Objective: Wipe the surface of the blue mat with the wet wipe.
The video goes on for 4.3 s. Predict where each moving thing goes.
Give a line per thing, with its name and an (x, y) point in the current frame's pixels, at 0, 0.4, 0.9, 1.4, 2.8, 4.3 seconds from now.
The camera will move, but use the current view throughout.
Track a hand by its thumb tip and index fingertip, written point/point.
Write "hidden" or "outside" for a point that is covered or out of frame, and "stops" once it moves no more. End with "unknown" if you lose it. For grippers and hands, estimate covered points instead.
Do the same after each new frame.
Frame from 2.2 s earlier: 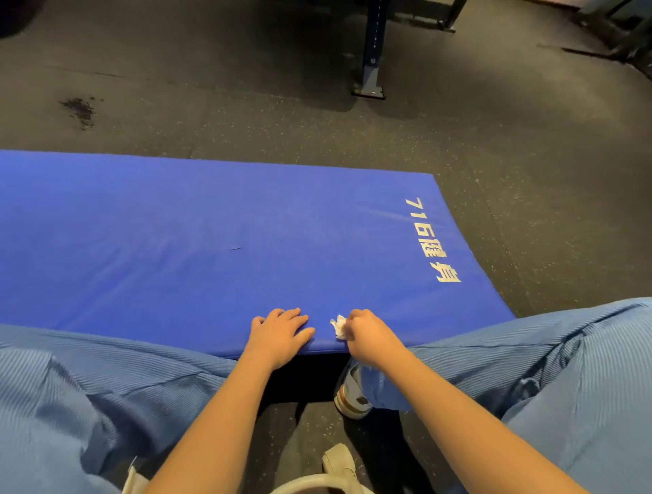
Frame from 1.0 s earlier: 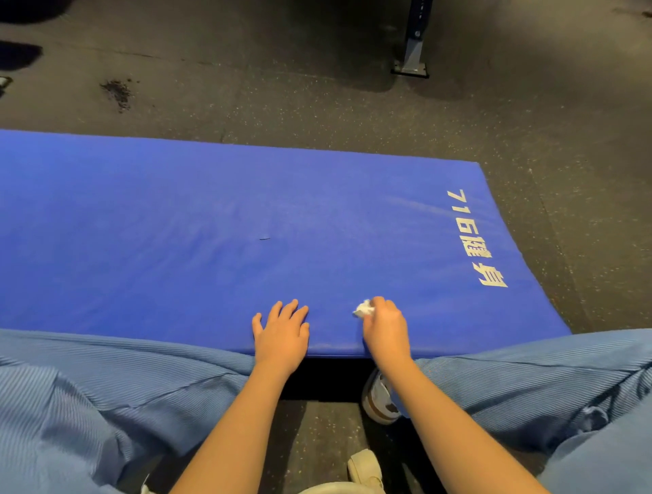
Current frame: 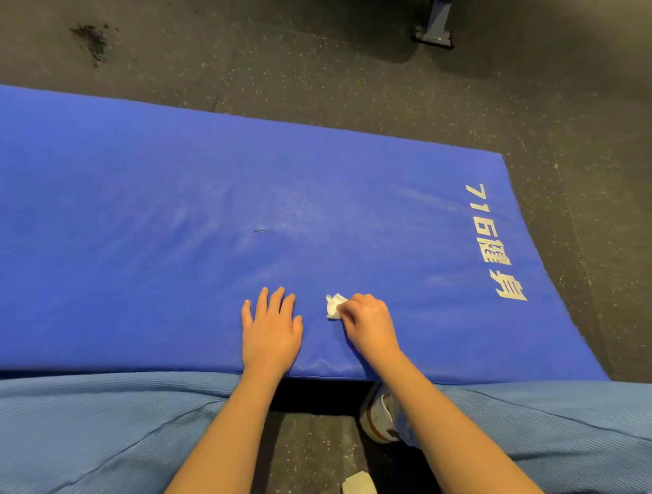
white wet wipe: (335, 306) (329, 292) (360, 283) (333, 329) (351, 255) (345, 222)
left hand: (295, 311)/(289, 289) (295, 311)/(289, 289) (296, 310)/(289, 288) (291, 309)/(289, 289) (284, 298)/(275, 285) (284, 224)/(278, 211)
right hand: (350, 321)/(350, 328) (346, 297)/(337, 295) (361, 285)/(371, 303) (338, 332)/(348, 347) (362, 261)/(359, 266) (351, 230)/(356, 237)

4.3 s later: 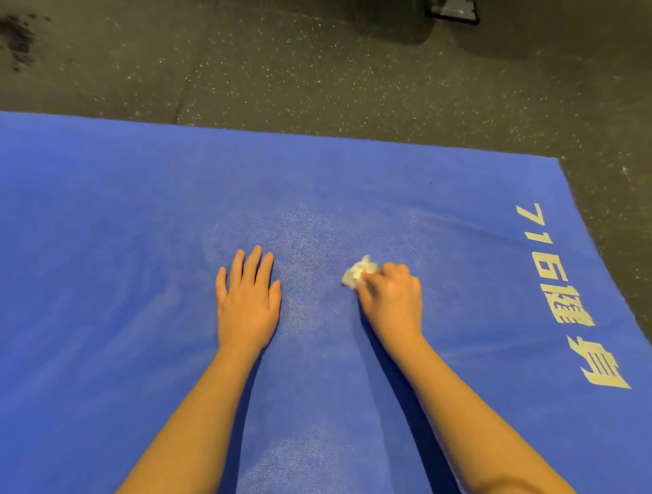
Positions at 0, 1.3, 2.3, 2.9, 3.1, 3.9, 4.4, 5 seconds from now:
white wet wipe: (359, 272) (368, 207) (357, 161) (293, 149) (327, 133) (302, 217) (336, 211) (307, 290)
left hand: (275, 280)/(266, 259) (264, 253)/(253, 239) (263, 253)/(249, 236) (264, 254)/(249, 236) (263, 253)/(249, 236) (262, 253)/(248, 236) (261, 252)/(249, 236) (265, 283)/(255, 258)
right hand: (367, 284)/(375, 294) (371, 212)/(375, 214) (377, 180)/(369, 182) (283, 173)/(290, 165) (310, 151)/(317, 147) (306, 245)/(304, 221) (341, 228)/(338, 218) (315, 315)/(308, 294)

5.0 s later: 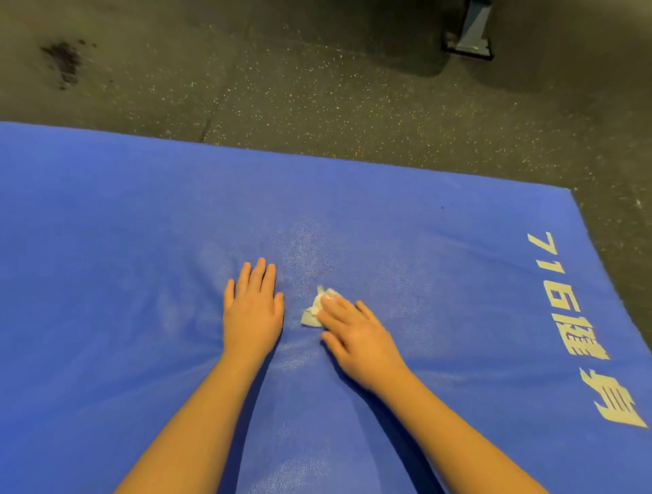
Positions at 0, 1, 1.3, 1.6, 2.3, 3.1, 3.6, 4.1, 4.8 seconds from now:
white wet wipe: (317, 307) (277, 431) (278, 474) outside (310, 488) outside outside outside (410, 478)
blue exercise mat: (287, 311) (287, 311) (287, 311) (287, 311) (210, 273) (298, 290) (284, 311) (293, 332) (293, 332)
left hand: (276, 297)/(267, 272) (237, 409)/(237, 371) (226, 446)/(234, 401) (220, 473)/(228, 431) outside outside/(315, 466) outside/(313, 480) (279, 490)/(272, 439) (271, 485)/(270, 436)
right hand: (324, 332)/(317, 310) (294, 457)/(267, 433) outside/(277, 488) outside outside outside outside outside outside/(432, 483)

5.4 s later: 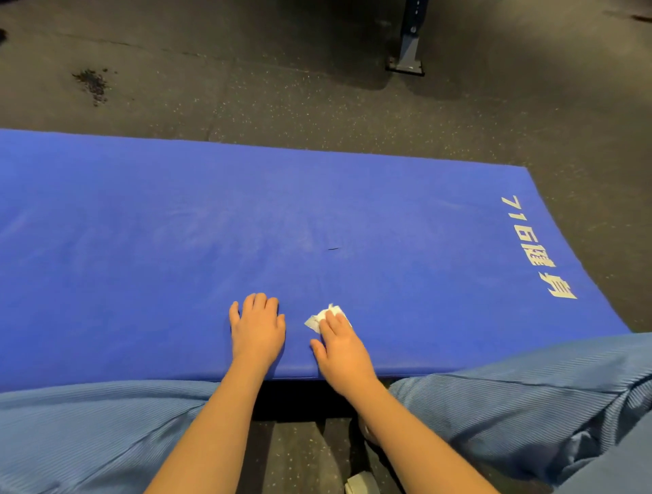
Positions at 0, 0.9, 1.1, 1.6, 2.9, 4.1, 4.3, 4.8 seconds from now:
white wet wipe: (323, 319) (362, 281) (332, 291) (341, 263) (342, 232) (327, 201) (329, 199) (343, 185)
left hand: (277, 311)/(274, 304) (277, 293)/(274, 279) (278, 292)/(271, 274) (280, 292)/(274, 276) (281, 233)/(275, 224) (282, 231)/(274, 221) (282, 231)/(274, 221) (280, 218)/(274, 218)
right hand: (315, 335)/(318, 319) (350, 291)/(362, 280) (320, 310)/(328, 293) (334, 277)/(343, 263) (331, 246)/(339, 230) (309, 218)/(325, 200) (326, 214)/(332, 198) (326, 197)/(340, 186)

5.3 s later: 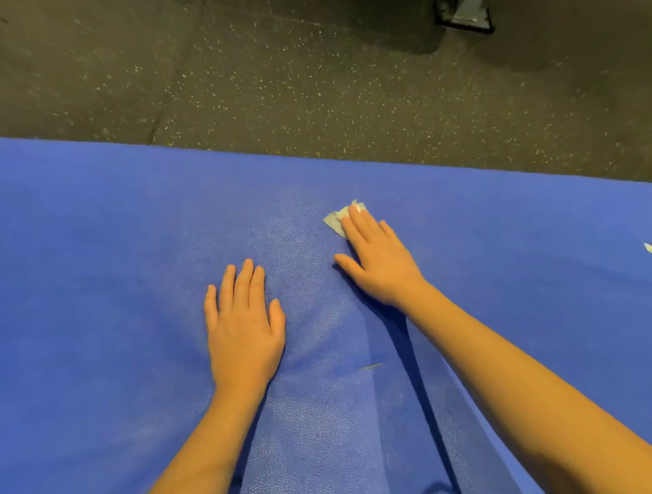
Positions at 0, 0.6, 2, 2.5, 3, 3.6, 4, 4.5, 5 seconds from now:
white wet wipe: (342, 217) (365, 162) (335, 210) (291, 289) (314, 303) (282, 379) (277, 427) (325, 434) outside
left hand: (269, 299)/(253, 272) (268, 298)/(253, 271) (269, 297)/(256, 273) (275, 347)/(260, 292) (251, 397)/(238, 314) (251, 397)/(238, 314) (247, 401)/(237, 344) outside/(204, 482) outside/(205, 489)
right hand: (336, 254)/(344, 216) (343, 176)/(365, 164) (327, 237)/(332, 215) (300, 327)/(289, 287) (316, 339)/(313, 295) (295, 423)/(284, 374) (283, 479)/(277, 410) (309, 482)/(322, 422) outside

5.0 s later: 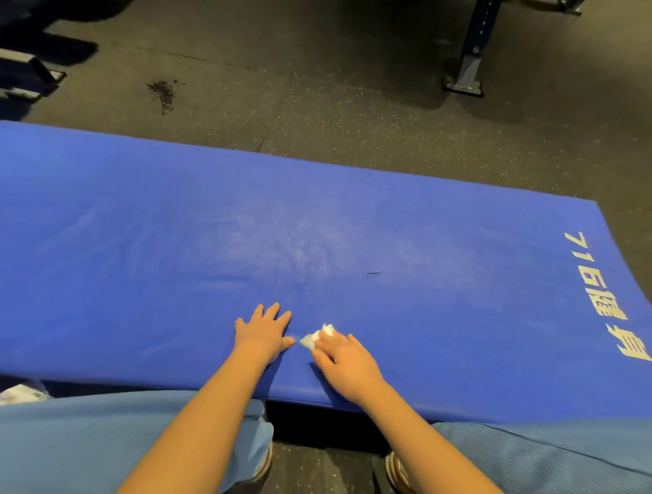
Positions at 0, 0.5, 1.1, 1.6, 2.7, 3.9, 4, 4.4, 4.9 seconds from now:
white wet wipe: (317, 337) (325, 378) (327, 362) (358, 333) (400, 375) (373, 364) (404, 341) (397, 330) (372, 323)
blue exercise mat: (300, 272) (300, 272) (291, 271) (299, 260) (337, 277) stops
left hand: (293, 337)/(288, 308) (290, 338)/(288, 314) (266, 382)/(270, 346) (233, 370)/(246, 316) (299, 392)/(305, 362) (320, 351)/(312, 333) (320, 350)/(312, 334) (333, 344)/(323, 322) (329, 309)/(325, 298)
right hand: (313, 349)/(312, 341) (330, 381)/(335, 386) (337, 441)/(329, 394) (373, 355)/(345, 315) (395, 410)/(392, 376) (365, 384)/(377, 367) (381, 355)/(402, 343) (383, 339)/(395, 337) (359, 342)/(374, 319)

